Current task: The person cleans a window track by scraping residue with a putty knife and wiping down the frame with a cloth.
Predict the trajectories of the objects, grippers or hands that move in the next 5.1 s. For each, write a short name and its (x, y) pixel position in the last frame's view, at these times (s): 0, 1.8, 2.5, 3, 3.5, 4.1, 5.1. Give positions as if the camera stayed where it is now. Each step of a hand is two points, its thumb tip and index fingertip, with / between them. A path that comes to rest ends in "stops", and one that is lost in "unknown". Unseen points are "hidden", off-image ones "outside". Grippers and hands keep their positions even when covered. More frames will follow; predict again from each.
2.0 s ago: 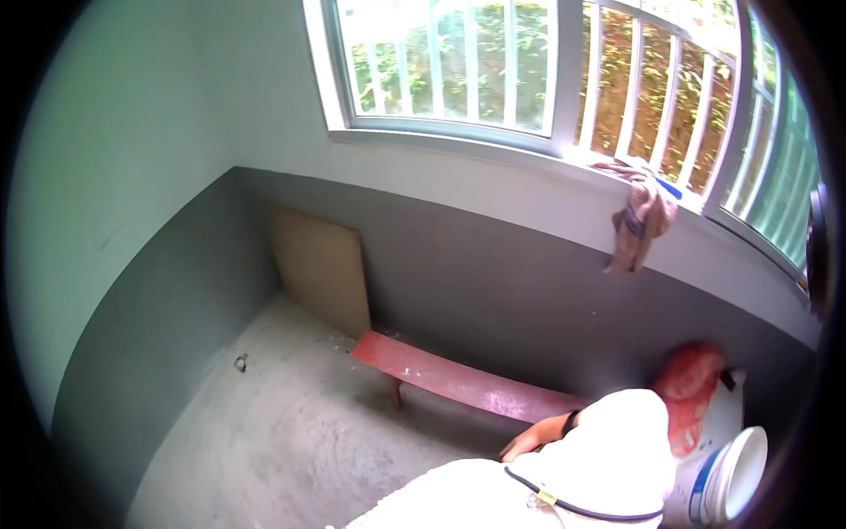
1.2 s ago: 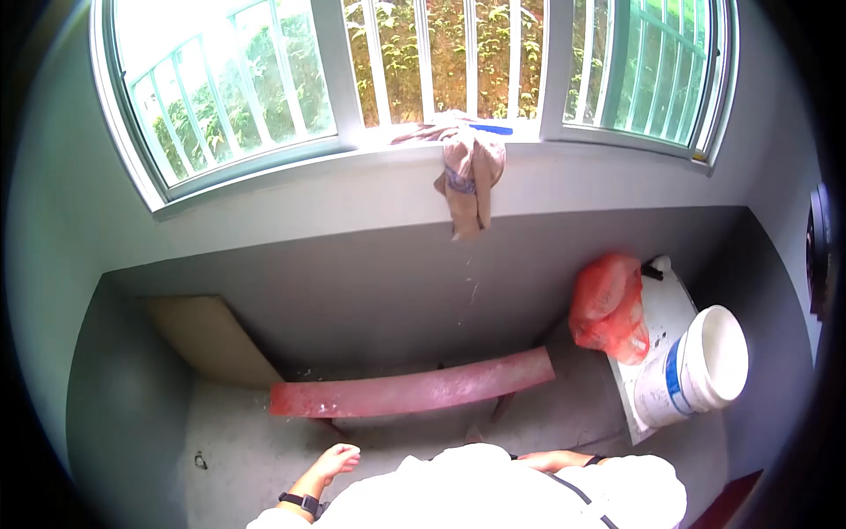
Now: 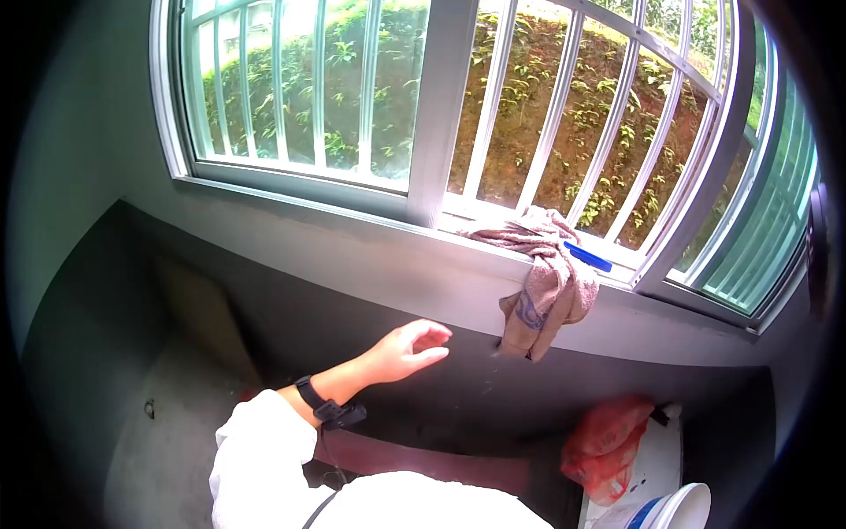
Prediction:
beige cloth with blue pattern: (550, 274) (550, 274) (550, 274) (550, 274) (591, 231) (588, 164) (512, 261)
putty knife with blue handle: (570, 249) hidden (614, 201) (640, 172) (707, 209) (677, 168) (684, 175)

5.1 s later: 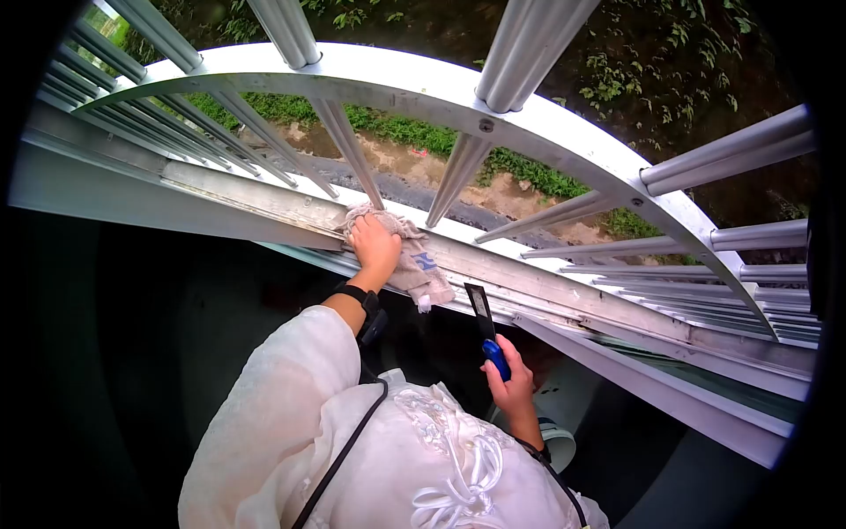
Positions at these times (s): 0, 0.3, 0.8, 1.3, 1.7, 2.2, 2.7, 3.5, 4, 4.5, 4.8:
beige cloth with blue pattern: (403, 254) (437, 262) (475, 283) (393, 252) (528, 284) (361, 251) (498, 286) (405, 253) (426, 251) (401, 244) (387, 238)
putty knife with blue handle: (488, 337) (493, 346) (537, 356) (525, 347) (528, 371) (512, 355) (539, 373) (401, 279) (427, 276) (392, 260) (374, 252)
left hand: (392, 236)/(374, 223) (437, 254)/(426, 238) (454, 255)/(459, 241) (433, 265)/(420, 250) (525, 275)/(531, 262) (390, 289)/(394, 265) (496, 303)/(493, 276) (339, 285)/(337, 262) (395, 276)/(394, 260) (356, 270)/(354, 261) (344, 263)/(341, 250)
right hand: (487, 362)/(497, 337) (488, 372)/(500, 347) (518, 385)/(541, 359) (511, 377)/(528, 351) (512, 397)/(532, 373) (502, 382)/(517, 357) (518, 397)/(543, 370) (412, 294)/(413, 277) (437, 288)/(439, 283) (402, 258)/(406, 269) (378, 251)/(383, 263)

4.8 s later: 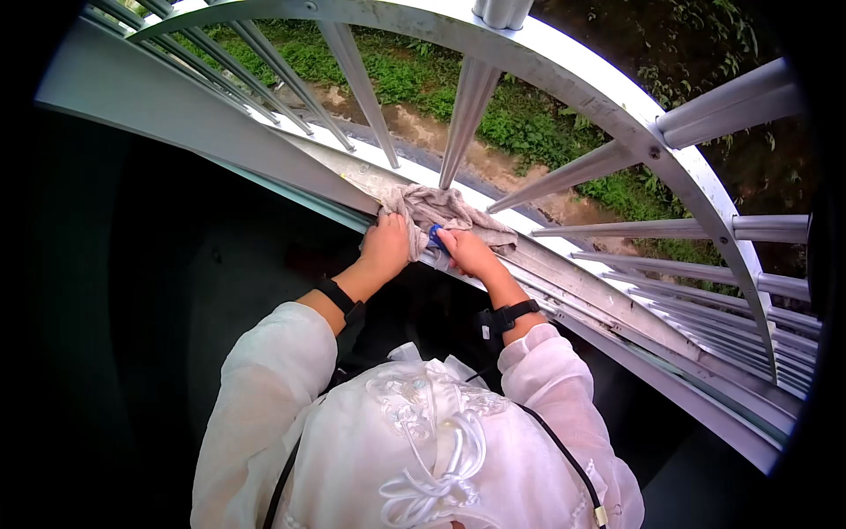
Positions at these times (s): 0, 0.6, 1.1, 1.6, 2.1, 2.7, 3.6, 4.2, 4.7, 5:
beige cloth with blue pattern: (438, 217) (446, 226) (454, 231) (423, 199) (437, 220) (416, 210) (411, 206) (419, 210) (405, 203) (402, 206)
putty knife with blue handle: (434, 231) (457, 246) (475, 254) (466, 246) (457, 237) (414, 200) (405, 196) (439, 217) (400, 199) (413, 209)
left hand: (400, 239)/(399, 224) (418, 252)/(419, 239) (437, 257)/(442, 238) (419, 246)/(419, 202) (425, 277)/(428, 260) (424, 259)/(421, 220) (415, 258)/(411, 220) (419, 264)/(420, 241) (401, 252)/(400, 230) (400, 246)/(381, 206)
right hand: (440, 231)/(440, 243) (464, 245)/(467, 262) (473, 258)/(484, 269) (415, 214)/(418, 212) (454, 243)/(471, 249) (415, 211)/(421, 209) (407, 198)/(421, 208) (438, 221)/(451, 233) (399, 205)/(419, 212) (411, 216)/(432, 221)

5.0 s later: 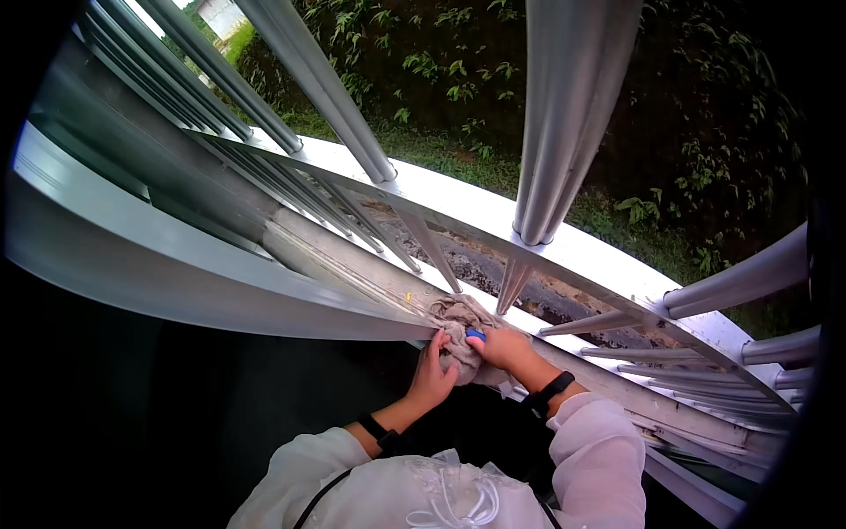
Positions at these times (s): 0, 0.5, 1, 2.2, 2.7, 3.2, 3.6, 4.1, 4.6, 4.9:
beige cloth with blue pattern: (460, 329) (468, 331) (512, 353) (486, 359) (488, 362) (556, 394) (486, 375) (512, 376) (579, 395) (563, 393)
putty knife with blue handle: (469, 332) (470, 336) (536, 379) (482, 373) (487, 380) (564, 428) (492, 395) (515, 397) (577, 437) (572, 426)
left hand: (454, 365)/(441, 329) (464, 366)/(448, 332) (519, 402)/(520, 371) (451, 375)/(449, 355) (457, 373)/(458, 357) (530, 406)/(538, 397) (448, 376)/(449, 359) (478, 378)/(483, 365) (555, 415)/(561, 408) (534, 383)/(543, 372)
right hand: (467, 339)/(486, 342) (469, 343)/(489, 350) (535, 388)/(550, 395) (488, 387)/(505, 383) (489, 392)/(508, 391) (562, 443)/(576, 446) (497, 409)/(515, 406) (516, 412)/(534, 412) (574, 452)/(586, 456) (570, 439)/(577, 441)

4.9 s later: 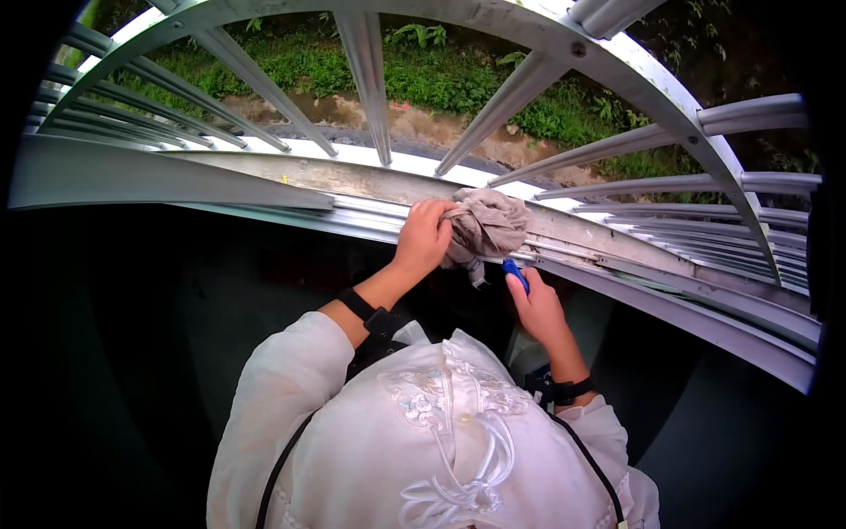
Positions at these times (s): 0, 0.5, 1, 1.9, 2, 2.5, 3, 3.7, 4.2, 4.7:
beige cloth with blue pattern: (482, 227) (465, 223) (520, 226) (622, 260) (561, 245) (483, 213) (504, 213) (486, 213) (488, 213) (538, 223)
putty knife with blue handle: (506, 263) (471, 240) (560, 292) (582, 305) (573, 315) (534, 354) (525, 356) (471, 337) (462, 348) (474, 345)
left hand: (446, 223)/(452, 209) (424, 232)/(424, 223) (507, 248)/(512, 243) (627, 210)/(638, 201) (569, 221)/(578, 207) (485, 256)/(511, 253) (518, 235)/(532, 230) (448, 245)/(460, 223) (450, 251)/(466, 230) (542, 249)/(554, 244)
right hand: (509, 277)/(518, 280) (479, 253)/(491, 258) (558, 312)/(549, 315) (576, 327)/(565, 319) unknown

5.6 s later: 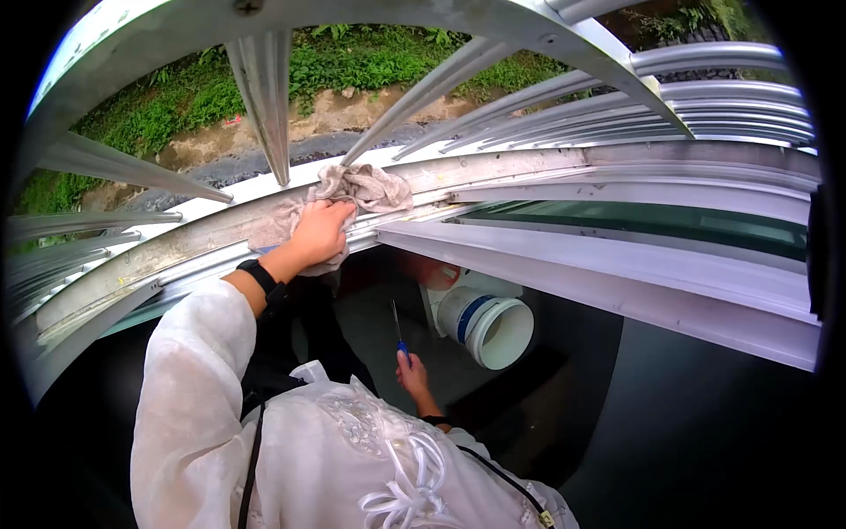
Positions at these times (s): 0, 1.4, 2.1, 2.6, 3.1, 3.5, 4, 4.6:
beige cloth with blue pattern: (341, 206) (344, 204) (387, 195) (327, 227) (333, 220) (333, 220) (341, 218) (432, 180)
putty knife with blue handle: (400, 340) (433, 337) (419, 333) (307, 277) (264, 282) (263, 262) (270, 245) (411, 197)
left hand: (338, 233)/(350, 208) (305, 237)/(307, 226) (371, 206)/(380, 196) (253, 273)/(258, 254) (288, 284)/(275, 253) (253, 296)/(245, 272) (257, 269)/(235, 256) (391, 216)/(375, 208)
right hand: (399, 351)/(399, 357) (430, 354)/(431, 358) (421, 348)/(424, 349) (319, 301)/(324, 269) (257, 279)/(240, 287) (250, 255)/(234, 265) (324, 297)/(314, 296) (395, 312)/(386, 308)

